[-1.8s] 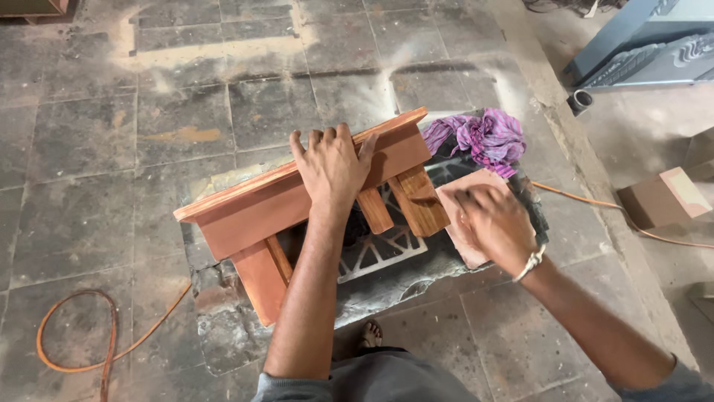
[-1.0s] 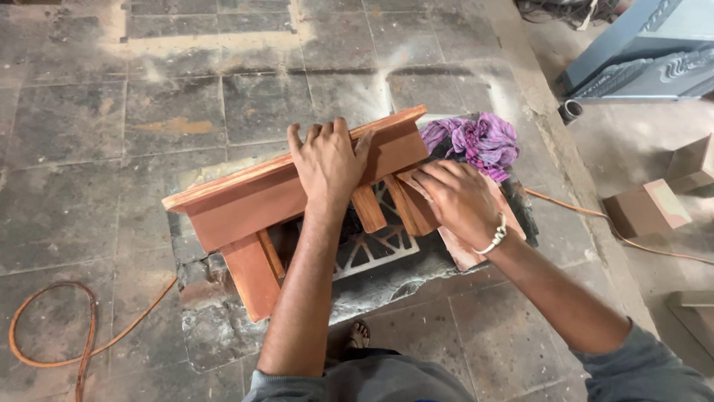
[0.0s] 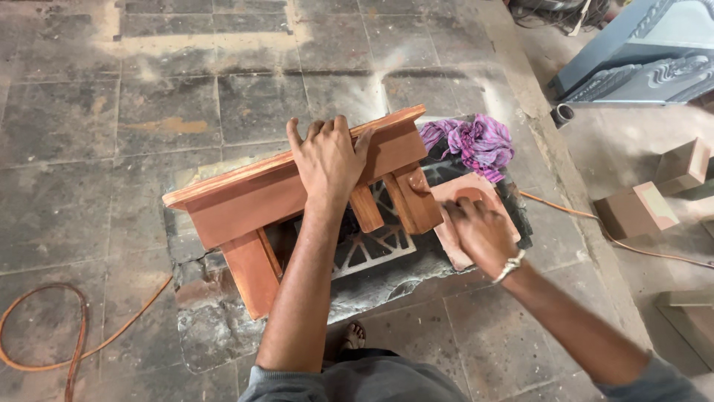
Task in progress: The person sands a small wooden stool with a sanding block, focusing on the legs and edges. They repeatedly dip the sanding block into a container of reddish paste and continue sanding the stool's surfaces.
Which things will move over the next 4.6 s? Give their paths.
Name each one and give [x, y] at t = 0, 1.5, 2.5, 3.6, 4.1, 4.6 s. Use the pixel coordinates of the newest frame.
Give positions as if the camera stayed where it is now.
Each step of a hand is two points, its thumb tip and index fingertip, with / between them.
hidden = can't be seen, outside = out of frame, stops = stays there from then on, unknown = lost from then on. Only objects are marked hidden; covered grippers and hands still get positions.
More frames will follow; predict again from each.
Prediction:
flat metal putty scraper smeared with reddish paste: [455, 210] [421, 181] [516, 222] [483, 225] [468, 249] [342, 237]
left hand: [367, 133]/[340, 138] [367, 137]/[342, 138] [449, 215]/[427, 189] [436, 270]/[422, 255] [415, 266]/[407, 255] [280, 191]/[255, 160]
right hand: [459, 216]/[443, 192] [448, 206]/[432, 178] [514, 221]/[510, 222] [484, 237]/[477, 224] [467, 249]/[464, 247] [353, 245]/[338, 232]

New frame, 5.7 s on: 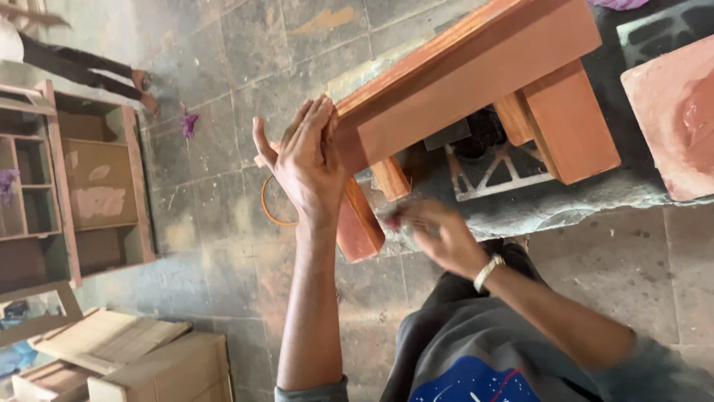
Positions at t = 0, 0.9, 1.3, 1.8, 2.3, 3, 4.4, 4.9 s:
flat metal putty scraper smeared with reddish paste: [399, 217] [344, 161] [367, 171] [359, 227] [363, 229] [363, 257] [393, 198] [380, 160]
left hand: [326, 123]/[330, 106] [302, 93]/[300, 80] [304, 95]/[302, 84] [296, 96]/[295, 83] [297, 95]/[296, 85] [292, 100]/[291, 87] [314, 76]/[307, 76] [318, 77]/[317, 70]
right hand: [409, 229]/[393, 219] [349, 172]/[349, 170] [363, 176]/[356, 160] [371, 234]/[348, 225] [374, 234]/[358, 221] [377, 261]/[359, 253] [395, 213]/[397, 207] [397, 177]/[381, 165]

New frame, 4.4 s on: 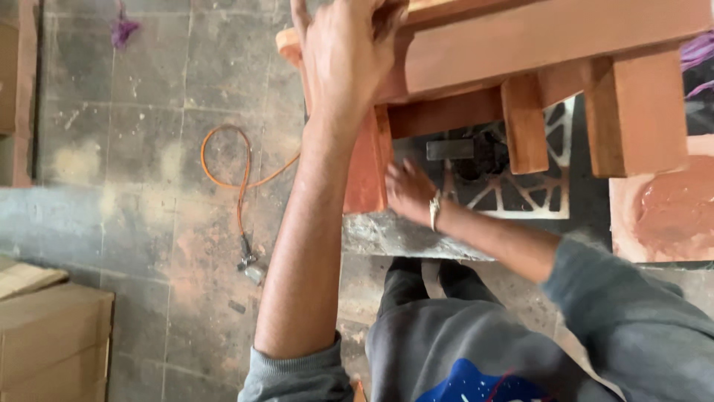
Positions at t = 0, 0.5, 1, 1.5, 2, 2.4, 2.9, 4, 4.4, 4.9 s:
flat metal putty scraper smeared with reddish paste: [393, 179] [390, 134] [387, 127] [387, 121] [395, 174] [399, 171] [395, 168] outside [678, 209] [689, 202]
left hand: [400, 7]/[391, 3] [406, 9]/outside [406, 14]/outside [412, 7]/outside [410, 9]/outside [406, 9]/outside [408, 14]/[410, 1] [427, 114]/[398, 67] [473, 152]/[440, 89] [555, 254]/[558, 228]
right hand: [391, 195]/[394, 189] [402, 157]/[389, 139] [387, 140]/[383, 134] [385, 121]/[381, 112] [398, 186]/[402, 185] [420, 190]/[400, 184] [396, 183]/[397, 180] [699, 241]/[699, 237] [663, 204]/[667, 208] [679, 201]/[679, 200]

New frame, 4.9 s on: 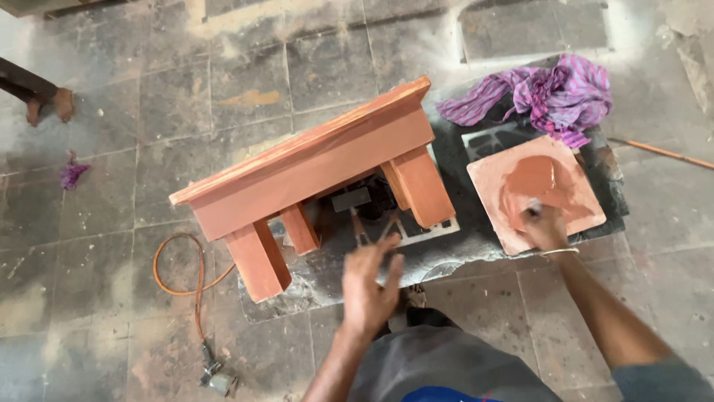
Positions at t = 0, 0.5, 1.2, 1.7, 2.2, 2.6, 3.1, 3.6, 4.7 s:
flat metal putty scraper smeared with reddish paste: [525, 209] [449, 229] [360, 247] [325, 231] [304, 250] [334, 217] [346, 223] [345, 229] [331, 238]
left hand: [399, 258]/[396, 239] [448, 257]/[453, 247] [351, 267]/[360, 255] [305, 247]/[311, 224] [281, 240]/[306, 220] [310, 215]/[331, 195] [322, 224]/[340, 200] [322, 232]/[337, 207] [307, 240]/[323, 215]
right hand: [518, 210]/[521, 209] [505, 233]/[495, 199] [407, 275]/[371, 252] [404, 235]/[361, 213] [359, 255]/[313, 232] [429, 149]/[432, 113] [393, 151]/[425, 93] [418, 123]/[425, 84] [400, 140]/[431, 85]

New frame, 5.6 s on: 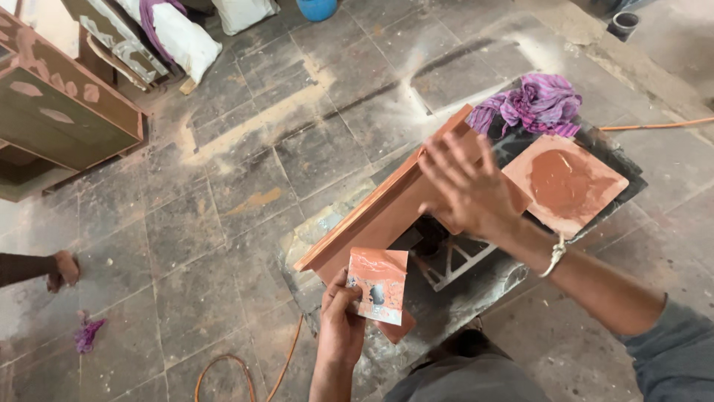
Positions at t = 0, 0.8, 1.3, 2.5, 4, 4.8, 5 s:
flat metal putty scraper smeared with reddish paste: [377, 285] [349, 304] [334, 315] [366, 297] [293, 347] [281, 352] [278, 358]
left hand: [355, 289]/[366, 266] [328, 309]/[341, 283] [315, 322]/[329, 298] [352, 312]/[351, 282] [274, 353]/[288, 324] [262, 361]/[276, 330] [260, 367]/[272, 334]
right hand: [421, 206]/[425, 150] [391, 207]/[408, 145] [432, 158]/[453, 104] [442, 281]/[406, 256] [338, 290]/[330, 241] [299, 307]/[295, 256] [307, 310]/[302, 255]

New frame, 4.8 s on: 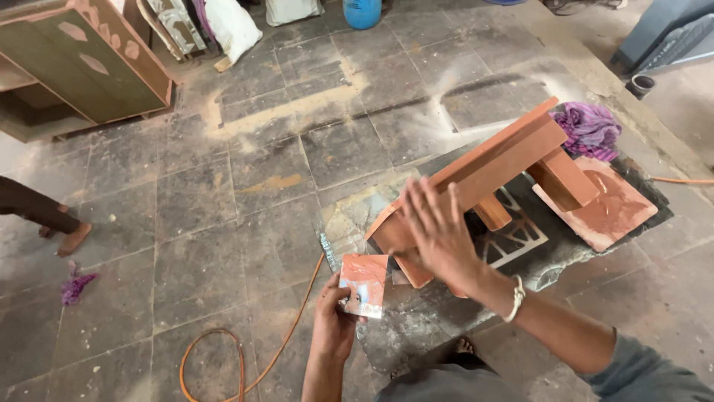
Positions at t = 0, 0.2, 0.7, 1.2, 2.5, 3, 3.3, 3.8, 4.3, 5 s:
flat metal putty scraper smeared with reddish paste: [363, 285] [358, 290] [364, 289] [392, 320] [455, 268] [566, 248] [610, 228] [607, 244] [543, 197] [472, 227]
left hand: [346, 289]/[357, 265] [342, 295]/[351, 269] [347, 294]/[357, 269] [369, 312]/[387, 281] [438, 269]/[445, 235] [546, 246]/[547, 218] [586, 227]/[590, 200] [581, 235]/[588, 218] [528, 199]/[531, 181] [453, 222]/[464, 203]
right hand: [390, 241]/[399, 190] [405, 240]/[414, 186] [398, 245]/[384, 205] [417, 297]/[371, 279] [539, 146]/[513, 116] [601, 135]/[583, 105] [644, 218]/[617, 182] [636, 203]/[612, 195] [624, 184]/[603, 166] [551, 128]/[546, 108]

